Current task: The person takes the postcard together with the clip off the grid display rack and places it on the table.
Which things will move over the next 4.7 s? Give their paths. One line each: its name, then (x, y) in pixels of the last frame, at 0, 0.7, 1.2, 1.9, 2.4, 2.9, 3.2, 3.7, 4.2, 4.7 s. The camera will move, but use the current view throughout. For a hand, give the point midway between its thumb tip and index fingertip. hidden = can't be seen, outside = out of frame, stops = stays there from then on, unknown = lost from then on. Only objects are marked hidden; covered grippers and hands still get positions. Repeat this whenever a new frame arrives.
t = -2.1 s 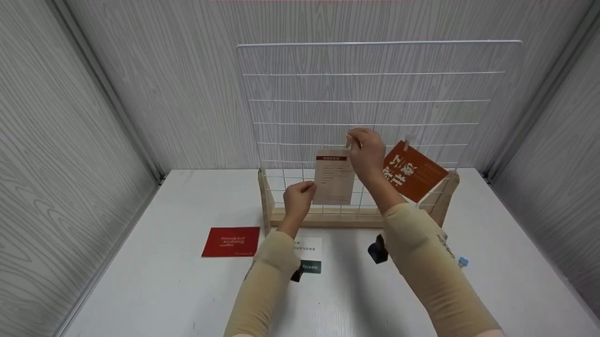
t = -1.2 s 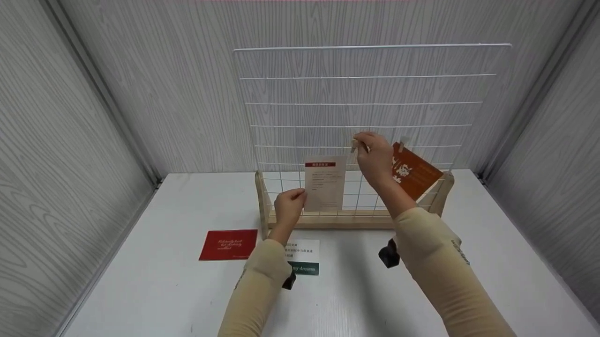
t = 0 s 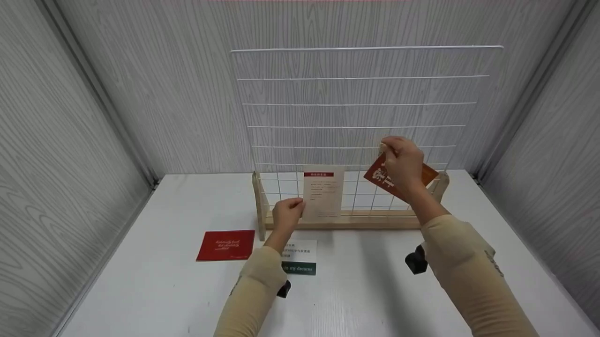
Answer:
cream postcard with red header: (322, 194) (322, 201) (324, 205) (325, 210) (326, 213) (327, 219) (328, 223) (329, 228) (330, 232) (331, 236)
wooden clip with yellow top: (382, 149) (398, 159) (406, 164) (426, 172) (441, 176) (451, 181) (459, 185) (481, 196) (490, 206) (491, 217)
left hand: (300, 197) (301, 204) (302, 206) (303, 211) (306, 216) (307, 220) (308, 223) (310, 229) (311, 233) (311, 235)
right hand: (378, 138) (395, 149) (400, 154) (422, 162) (441, 165) (450, 170) (457, 175) (481, 184) (490, 194) (491, 205)

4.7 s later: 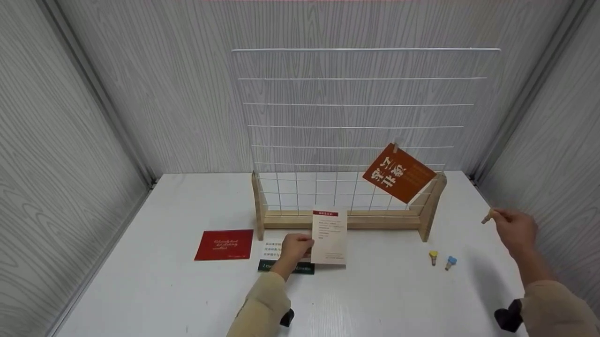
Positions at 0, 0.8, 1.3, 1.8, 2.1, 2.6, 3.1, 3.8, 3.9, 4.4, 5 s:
cream postcard with red header: (329, 236) (331, 242) (333, 245) (335, 247) (335, 248) (334, 253) stops
wooden clip with yellow top: (487, 217) (487, 234) (483, 244) (477, 252) (474, 256) (468, 264) (467, 266) (465, 268) stops
left hand: (310, 235) (312, 241) (315, 243) (316, 245) (316, 247) (316, 251) stops
right hand: (488, 206) (483, 223) (479, 233) (475, 239) (473, 243) (466, 249) (467, 255) (465, 257) stops

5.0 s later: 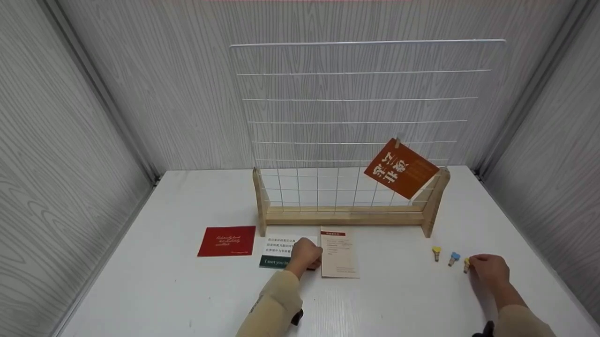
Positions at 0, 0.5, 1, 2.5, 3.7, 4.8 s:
left hand: (315, 249) (314, 249) (312, 241) (316, 211) (333, 190) (349, 179)
right hand: (467, 256) (468, 255) (478, 256) (501, 213) (487, 176) (460, 152)

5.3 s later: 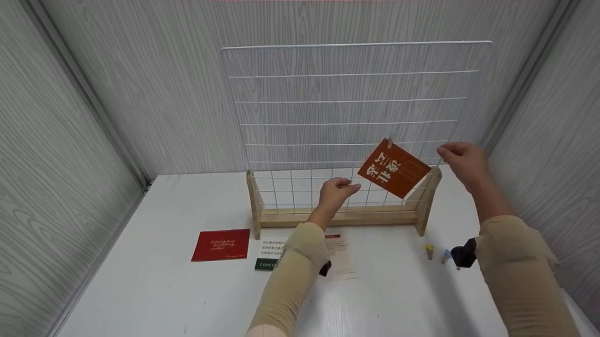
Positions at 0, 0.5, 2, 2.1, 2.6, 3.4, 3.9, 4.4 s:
left hand: (352, 179) (355, 176) stops
right hand: (435, 144) (419, 138) (389, 128) (389, 127) (388, 125) (389, 128) stops

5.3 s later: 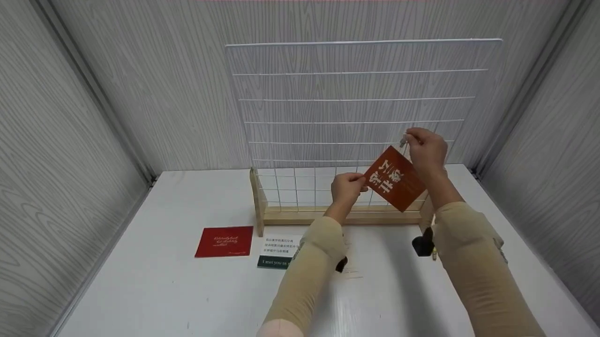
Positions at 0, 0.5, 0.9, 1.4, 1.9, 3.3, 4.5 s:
orange postcard with white Chinese characters: (397, 179) (396, 179) (395, 180) (394, 179) (394, 183) (388, 200) (385, 215)
wooden clip with white top: (403, 141) (404, 142) (408, 138) (415, 137) (432, 139) (477, 168) (487, 210)
left hand: (361, 173) (360, 173) (360, 174) (359, 174) (357, 175) (353, 184) (351, 197)
right hand: (402, 128) (402, 128) (408, 125) (414, 125) (433, 126) (476, 154) (488, 199)

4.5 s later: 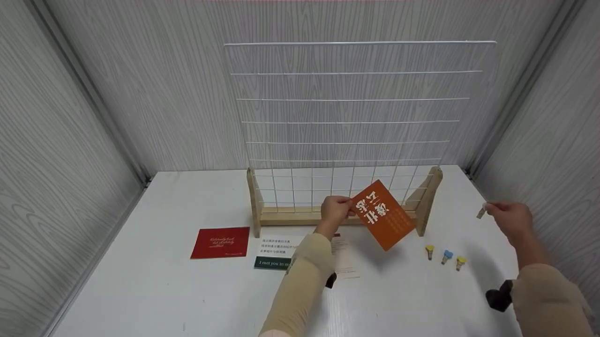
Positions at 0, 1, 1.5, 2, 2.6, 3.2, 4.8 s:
orange postcard with white Chinese characters: (382, 215) (375, 230) (374, 236) (376, 248) (380, 253) (382, 256) (386, 256)
wooden clip with white top: (482, 211) (481, 246) (476, 255) (474, 265) stops
left hand: (348, 197) (345, 205) (345, 209) (350, 218) (352, 225) stops
right hand: (483, 200) (478, 235) (473, 242) (473, 251) stops

